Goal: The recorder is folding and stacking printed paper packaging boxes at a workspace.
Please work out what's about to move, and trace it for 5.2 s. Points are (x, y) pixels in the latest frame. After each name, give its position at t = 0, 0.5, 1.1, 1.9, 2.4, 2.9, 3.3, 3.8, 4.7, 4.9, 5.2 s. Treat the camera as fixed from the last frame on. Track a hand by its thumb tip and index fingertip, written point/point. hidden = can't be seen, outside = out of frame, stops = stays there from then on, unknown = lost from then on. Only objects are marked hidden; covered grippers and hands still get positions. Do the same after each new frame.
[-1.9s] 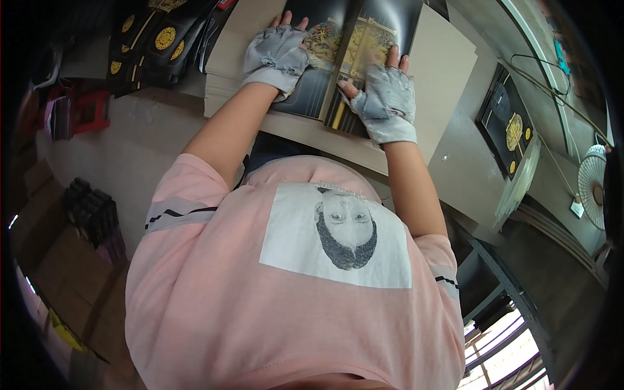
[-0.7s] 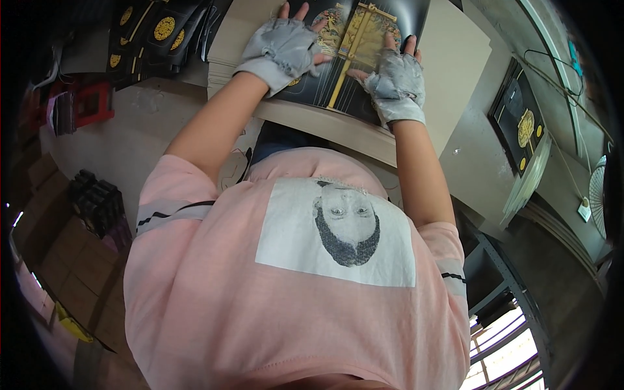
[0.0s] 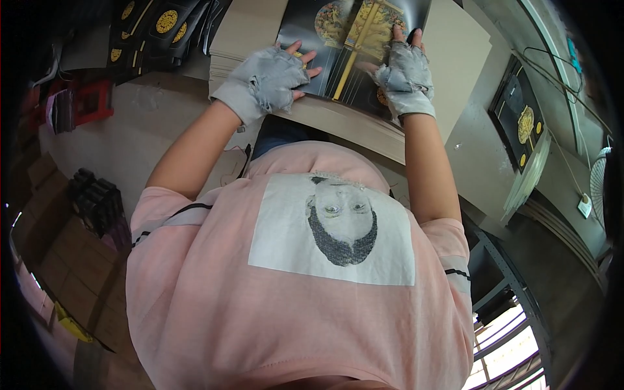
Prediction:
left hand: (297, 94)/(316, 65) (299, 95)/(321, 77) (299, 95)/(321, 80) (344, 71)/(350, 45) (343, 63)/(350, 33) (341, 64)/(346, 34) (342, 70)/(343, 40) (350, 70)/(349, 41) (342, 63)/(347, 34) stops
right hand: (359, 65)/(398, 26) (366, 64)/(394, 25) (360, 67)/(386, 28) (356, 67)/(384, 31) (352, 70)/(378, 33) (368, 50)/(388, 24) outside outside (354, 121)/(366, 86) (375, 49)/(389, 22) outside

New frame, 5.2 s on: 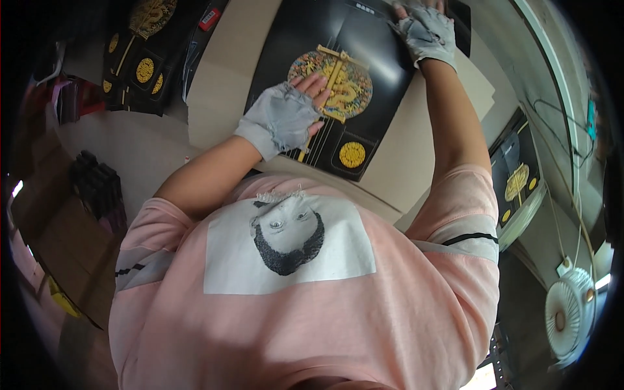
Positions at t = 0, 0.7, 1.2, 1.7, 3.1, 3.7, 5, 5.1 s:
black and gold printed paper box sheet: (333, 81) (338, 68) (336, 75) outside (146, 20) stops
black and gold printed paper box sheet: hidden hidden hidden (406, 139) (343, 75) (357, 80) (350, 72) (347, 70)
left hand: (316, 121)/(323, 88) (318, 117)/(327, 85) (313, 163)/(332, 127) (243, 119)/(269, 100) (228, 66)/(215, 43) (252, 57)/(250, 13) outside outside
right hand: (396, 7)/outside (325, 151)/(343, 113) (386, 141)/(393, 131) (336, 107)/(344, 78) (413, 132)/(441, 130) (412, 131)/(440, 130) (408, 137)/(436, 135) (407, 137)/(436, 135)

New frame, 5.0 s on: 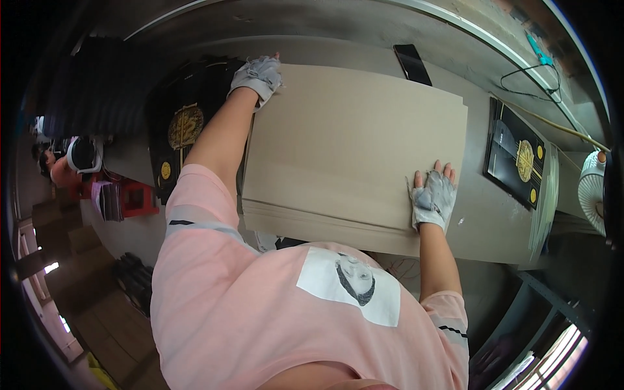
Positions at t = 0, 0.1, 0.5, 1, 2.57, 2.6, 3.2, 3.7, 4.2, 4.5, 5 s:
black and gold printed paper box sheet: (353, 141) (350, 141) (352, 141) (357, 144) (374, 161) (373, 162) (373, 156) (373, 162) (369, 161) stops
left hand: (272, 69)/(269, 56) (272, 70)/(271, 60) (270, 66)/(271, 53) (276, 128)/(272, 108) (350, 150)/(348, 121) (350, 150)/(348, 121) (350, 147)/(346, 121) (333, 197)/(333, 166) (333, 209)/(331, 178) stops
right hand: (417, 173)/(438, 160) (417, 174)/(438, 160) (418, 175)/(439, 162) (418, 172)/(438, 160) (415, 168)/(434, 155) (404, 169)/(421, 154) (357, 138)/(364, 136) (355, 137)/(362, 133) (356, 141)/(360, 134) (356, 144)/(358, 139) (352, 141)/(354, 141)

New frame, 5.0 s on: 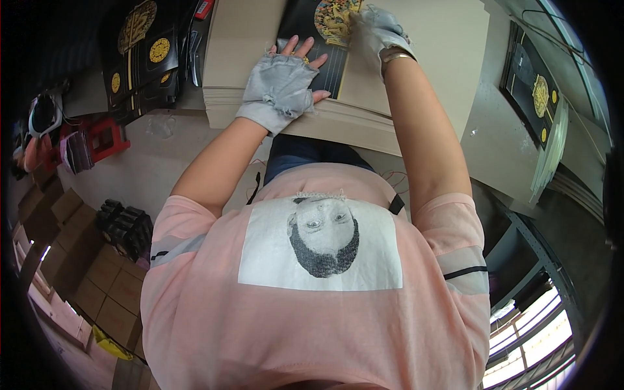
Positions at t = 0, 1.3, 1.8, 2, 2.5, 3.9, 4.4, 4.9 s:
black and gold printed paper box sheet: (371, 44) (380, 34) (373, 25) (375, 22) (378, 34) (360, 37) (362, 37) (366, 39)
left hand: (323, 94)/(321, 56) (284, 59)/(269, 28) outside outside outside (247, 12)/(243, 12) (240, 14)/(243, 16) (249, 15)/(260, 15)
right hand: (351, 14)/(352, 18) (316, 64)/(330, 30) (315, 72)/(331, 40) (312, 76)/(330, 41) (314, 72)/(330, 39) (452, 80)/(467, 85) (456, 81)/(458, 88) (465, 88)/(463, 92)

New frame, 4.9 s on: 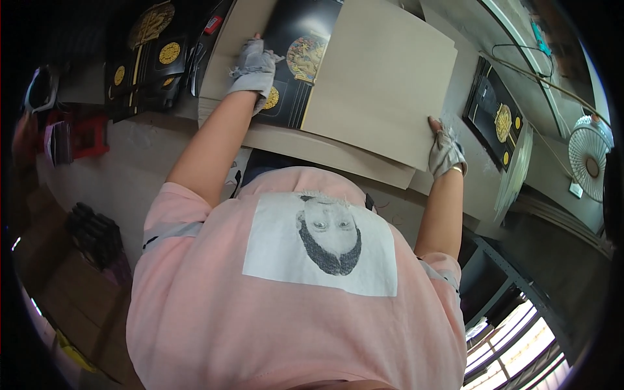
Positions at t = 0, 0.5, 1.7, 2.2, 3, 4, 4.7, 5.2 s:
black and gold printed paper box sheet: (349, 73) (345, 73) (327, 63) (324, 65) (325, 62) (325, 65) (329, 63) (324, 61)
left hand: (253, 37)/(262, 40) (284, 65)/(291, 42) (297, 63)/(292, 39) (293, 63)/(288, 43) (299, 67)/(299, 40) (310, 100)/(314, 74) (311, 99)/(314, 75) (306, 94)/(313, 69)
right hand: (431, 120)/(429, 124) (398, 94)/(417, 72) (338, 84)/(379, 65) (331, 88)/(369, 64) (328, 91)/(362, 66) (358, 42)/(374, 24) (368, 18)/(385, 1) (316, 163)/(327, 123)

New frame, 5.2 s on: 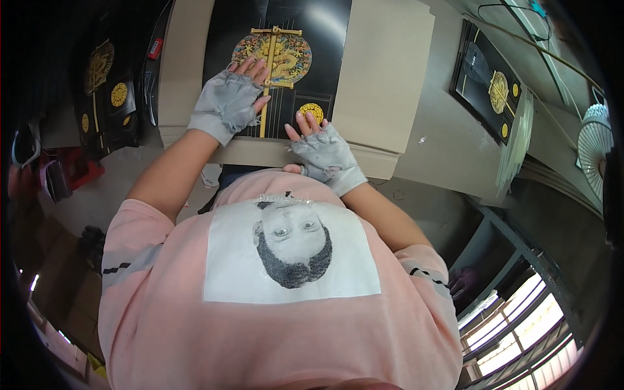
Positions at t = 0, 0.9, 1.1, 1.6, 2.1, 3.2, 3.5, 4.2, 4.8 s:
black and gold printed paper box sheet: (275, 57) (272, 63) (275, 57) (271, 62) (156, 0) (102, 80) stops
paper box sheet with plain brown back: hidden hidden hidden hidden (339, 40) (290, 46) (288, 48) (304, 45) (303, 34)
left hand: (262, 98)/(264, 69) (265, 105)/(267, 75) (263, 99)/(266, 69) (278, 142)/(286, 101) (152, 109)/(156, 71) (197, 80)/(171, 63) (187, 83)/(163, 68) (184, 72)/(165, 65) (173, 53)/(157, 49)
right hand: (284, 170)/(289, 125) (303, 23)/outside (282, 140)/(287, 99) (334, 90)/(336, 89) (259, 37)/(256, 24) (381, 84)/(406, 76) (395, 87)/(419, 85) (440, 98)/(432, 96) (436, 90)/(425, 86)

